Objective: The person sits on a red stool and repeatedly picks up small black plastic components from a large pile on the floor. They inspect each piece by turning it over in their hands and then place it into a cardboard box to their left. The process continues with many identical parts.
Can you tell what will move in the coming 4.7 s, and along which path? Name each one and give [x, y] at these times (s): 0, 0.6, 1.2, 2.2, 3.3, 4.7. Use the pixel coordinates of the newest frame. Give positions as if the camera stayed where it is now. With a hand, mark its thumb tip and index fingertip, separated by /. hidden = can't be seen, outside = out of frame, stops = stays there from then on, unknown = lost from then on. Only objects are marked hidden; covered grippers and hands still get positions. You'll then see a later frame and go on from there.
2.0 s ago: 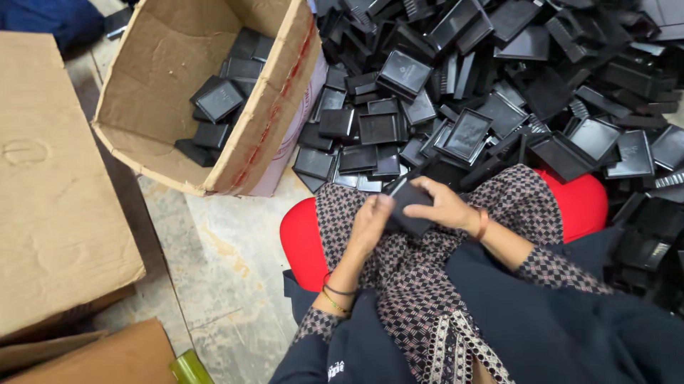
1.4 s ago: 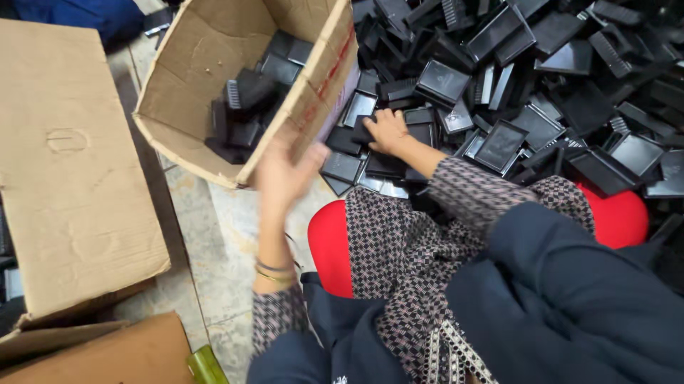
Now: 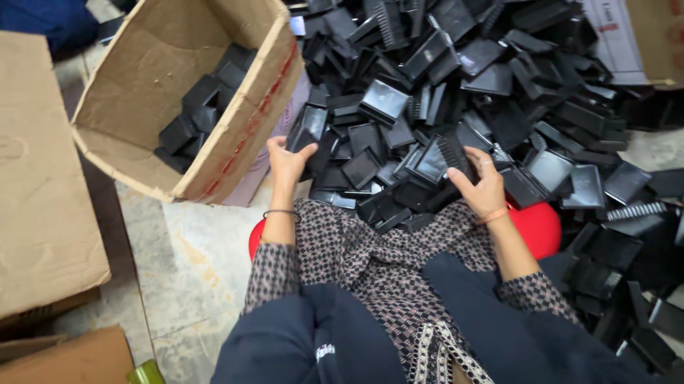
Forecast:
black plastic tray: [307, 128] [407, 163] [368, 213] [380, 187] [175, 101] hidden
black ribbed plastic piece: [456, 158] [521, 151] [396, 215] [395, 194] [177, 101] hidden
black plastic case: hidden hidden [532, 192] [532, 192] [517, 187] [398, 189]
left hand: [318, 144]/[290, 136] [419, 135]/[398, 136] [371, 197]/[357, 179] [352, 159]/[385, 156] [159, 89]/[113, 78] [368, 170]/[386, 171]
right hand: [450, 173]/[464, 151] [496, 162]/[530, 144] [402, 229]/[401, 205] [394, 222]/[405, 187] [492, 210]/[497, 206] [404, 211]/[415, 181]

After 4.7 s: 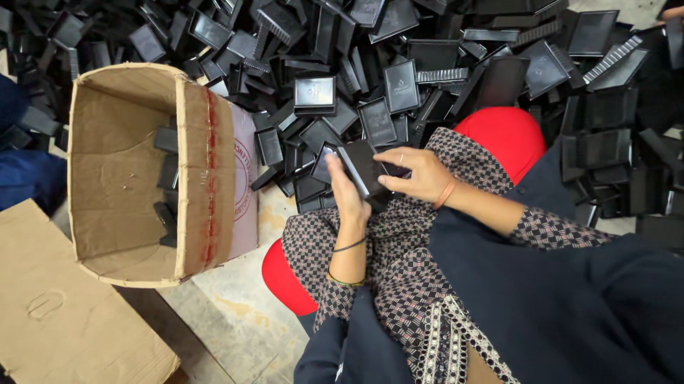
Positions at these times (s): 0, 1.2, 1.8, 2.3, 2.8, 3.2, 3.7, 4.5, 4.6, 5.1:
black plastic case: [361, 169] [333, 189] [143, 163] stops
black plastic case: hidden [356, 200] [372, 185] [325, 222] [367, 185] [355, 177] [361, 190] [159, 193] stops
black plastic case: hidden hidden hidden hidden hidden hidden hidden [365, 205] [338, 199] [378, 219]
black plastic lid: hidden hidden hidden hidden hidden hidden hidden [384, 160] [379, 163] [369, 176]
left hand: [335, 163]/[353, 154] [344, 186]/[336, 167] [375, 182]/[361, 148] [304, 204]/[301, 202] [343, 155]/[352, 141] [310, 166]/[331, 142] [358, 180]/[347, 162] [348, 183]/[352, 169] [314, 180]/[310, 169] [353, 179]/[365, 170]
right hand: [380, 184]/[376, 152] [380, 191]/[374, 176] [390, 155]/[380, 149] [385, 156]/[384, 144] [378, 192]/[372, 164] [364, 193]/[357, 162] [382, 189]/[377, 183] [383, 177]/[387, 175] [385, 166]/[386, 162] [386, 147]/[381, 142]

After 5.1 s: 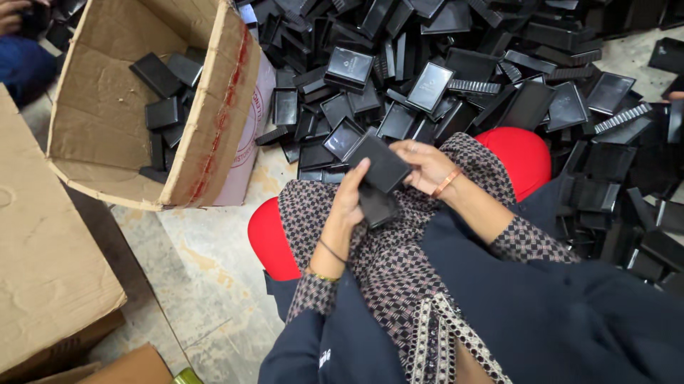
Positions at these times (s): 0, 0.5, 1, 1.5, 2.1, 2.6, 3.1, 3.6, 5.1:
black plastic case: [376, 205] [365, 170] [372, 167] [361, 171] [150, 152] stops
black plastic lid: [377, 162] [378, 160] [376, 164] [361, 168] [151, 152] [151, 152] [151, 152] [151, 152] hidden
black plastic case: hidden hidden hidden hidden hidden [304, 176] [357, 153] [360, 157] [152, 151]
left hand: [362, 161]/[374, 157] [317, 141]/[352, 129] [334, 146]/[353, 130] [367, 157]/[358, 131] [324, 152]/[315, 143] [296, 162]/[286, 150] [361, 139]/[363, 134] [340, 140]/[345, 123] [323, 156]/[303, 133]
right hand: [400, 141]/[395, 136] [383, 182]/[384, 150] [378, 188]/[381, 155] [382, 173]/[377, 165] [383, 151]/[391, 146] [387, 160]/[376, 152] [377, 171]/[375, 142] [372, 180]/[372, 151] [379, 149]/[377, 141]

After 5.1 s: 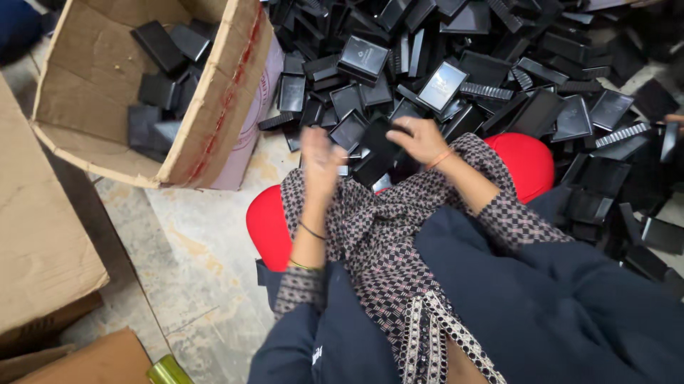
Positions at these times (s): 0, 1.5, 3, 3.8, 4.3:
black plastic case: [382, 139] [350, 160] [170, 131] stops
black ribbed plastic case: hidden hidden [280, 163] [367, 145] [373, 142]
left hand: [324, 147]/[304, 122] [298, 134]/[333, 122] [253, 151]/[262, 142] [323, 115]/[360, 109] [323, 115]/[355, 106]
right hand: [379, 145]/[378, 138] [356, 191]/[356, 154] [282, 117]/[273, 105] [378, 152]/[380, 125] [377, 154]/[380, 128]

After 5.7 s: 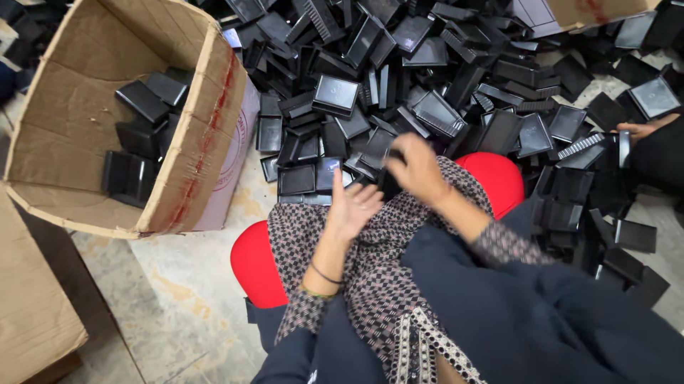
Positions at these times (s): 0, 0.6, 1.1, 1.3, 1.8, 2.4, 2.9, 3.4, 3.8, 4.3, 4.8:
black plastic case: [391, 173] [284, 167] [148, 171] hidden hidden hidden hidden hidden hidden hidden hidden
black plastic case: hidden hidden [381, 186] [319, 175] [360, 186] [346, 183] [330, 175] [127, 141] [114, 169] stops
glossy black plastic case: [336, 95] [336, 95] [336, 95] [336, 95] [336, 95] [336, 95] [336, 95] [332, 93] [366, 174] [345, 178] [337, 183]
left hand: [330, 167]/[352, 182] [251, 144]/[239, 171] [347, 165]/[339, 162] [308, 156]/[303, 154] [350, 168]/[355, 165] [331, 169]/[320, 147] [337, 180]/[328, 172] [191, 137]/[202, 141] [343, 152]/[337, 141] [292, 159]/[328, 140] [344, 173]/[331, 147]
right hand: [388, 158]/[394, 143] [369, 173]/[370, 148] [398, 176]/[399, 163] [378, 161]/[387, 144] [367, 188]/[369, 163] [354, 204]/[353, 172] [351, 187]/[345, 177] [328, 122]/[331, 93] [357, 185]/[373, 153] [355, 198]/[356, 165] [360, 187]/[353, 173]

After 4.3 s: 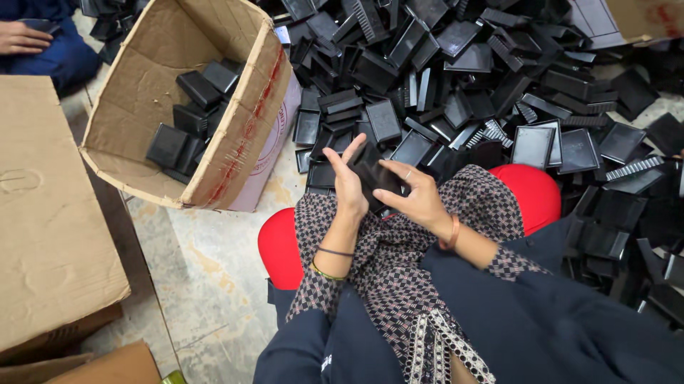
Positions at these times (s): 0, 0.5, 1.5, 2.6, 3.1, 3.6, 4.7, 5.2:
glossy black plastic case: [374, 176] [366, 180] [207, 119] [207, 119] [207, 119] [207, 119] [207, 119] hidden
black ribbed plastic case: hidden hidden [462, 68] [366, 163] [375, 168] [366, 177] [187, 133] [187, 133]
black plastic lid: hidden hidden hidden hidden hidden hidden [400, 158] [383, 161]
left hand: [324, 152]/[362, 137] [373, 171]/[363, 144] [371, 161]/[376, 158] [335, 142]/[358, 137] [346, 143]/[372, 144] [351, 154]/[342, 163] [363, 154]/[365, 154] [377, 150]/[370, 143]
right hand: [381, 196]/[385, 164] [387, 186]/[382, 172] [451, 96]/[463, 67] [368, 168]/[367, 150] [370, 184]/[368, 159] [373, 182]/[373, 164] [415, 161]/[413, 148] [397, 166]/[397, 143]

